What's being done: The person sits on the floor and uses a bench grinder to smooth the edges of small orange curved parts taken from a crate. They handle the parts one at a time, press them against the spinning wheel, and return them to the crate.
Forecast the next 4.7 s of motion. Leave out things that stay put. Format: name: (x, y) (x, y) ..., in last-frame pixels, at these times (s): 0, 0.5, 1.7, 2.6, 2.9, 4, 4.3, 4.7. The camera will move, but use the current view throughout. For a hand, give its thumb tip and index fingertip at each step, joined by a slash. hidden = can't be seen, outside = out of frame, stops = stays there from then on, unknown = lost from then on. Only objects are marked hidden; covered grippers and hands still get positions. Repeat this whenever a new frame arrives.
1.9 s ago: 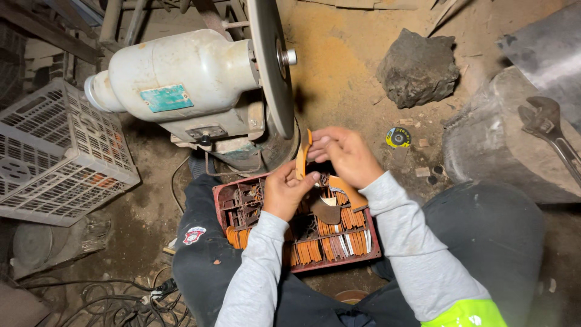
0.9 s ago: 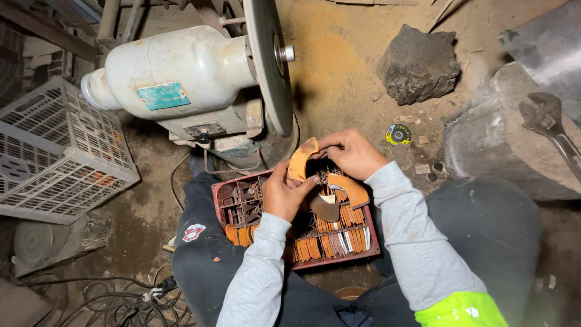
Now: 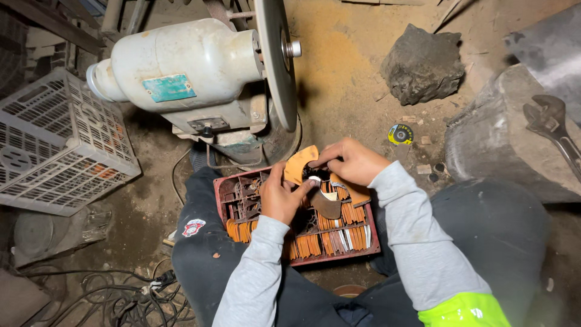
orange curved part: (299, 163) (324, 168) (351, 187) (351, 187) hidden hidden hidden hidden
orange curved part with brown back: (325, 205) hidden hidden (307, 142) (292, 121) (298, 134) (295, 115) (294, 129)
left hand: (313, 182)/(294, 166) (327, 195)/(329, 180) (297, 186)/(288, 177) (317, 165)/(308, 150) (302, 145)/(307, 139) (308, 161)/(305, 145) (303, 142)/(309, 135) (302, 157)/(307, 148)
right hand: (330, 166)/(313, 164) (330, 166)/(326, 164) (314, 202)/(313, 190) (313, 150)/(308, 128) (310, 132)/(298, 110) (314, 139)/(301, 120) (313, 128)/(300, 105) (310, 144)/(298, 118)

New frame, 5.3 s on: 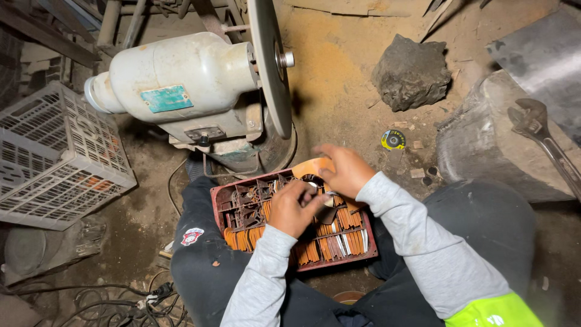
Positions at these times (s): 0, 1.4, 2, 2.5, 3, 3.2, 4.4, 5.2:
orange curved part with brown back: (313, 166) hidden hidden (350, 197) (350, 197) (350, 197) (350, 197) hidden
orange curved part with brown back: (326, 213) (292, 141) (293, 130) (298, 164) (294, 134) (293, 133) (306, 175) (345, 189)
left hand: (326, 197)/(309, 186) (302, 162)/(308, 163) (298, 151)/(305, 155) (300, 176)/(295, 168) (301, 156)/(308, 155) (300, 156)/(307, 156) (294, 186)/(288, 168) (305, 205)/(307, 185)
right hand: (321, 170)/(315, 147) (310, 146)/(297, 132) (306, 136)/(296, 123) (320, 169)/(314, 165) (309, 145)/(297, 131) (308, 146)/(293, 128) (333, 168)/(321, 165) (356, 185)/(355, 177)

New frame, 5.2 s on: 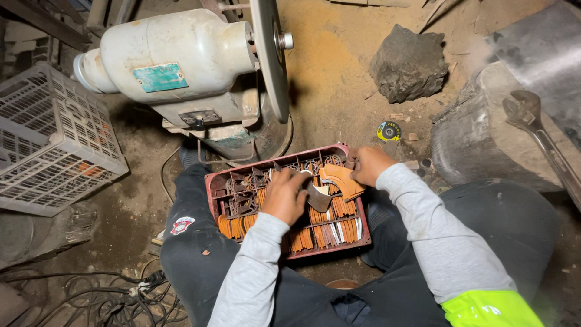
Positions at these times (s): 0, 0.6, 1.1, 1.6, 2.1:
orange curved part with brown back: (317, 198) (319, 196) (314, 169) (294, 127) (291, 111)
left hand: (302, 194)/(306, 174) (298, 195)/(312, 184) (311, 185)/(301, 170) (303, 154)/(303, 145) (300, 139)/(303, 134)
right hand: (354, 175)/(353, 168) (347, 170)/(353, 165) (324, 165)/(329, 161) (309, 129)/(299, 113) (307, 122)/(294, 103)

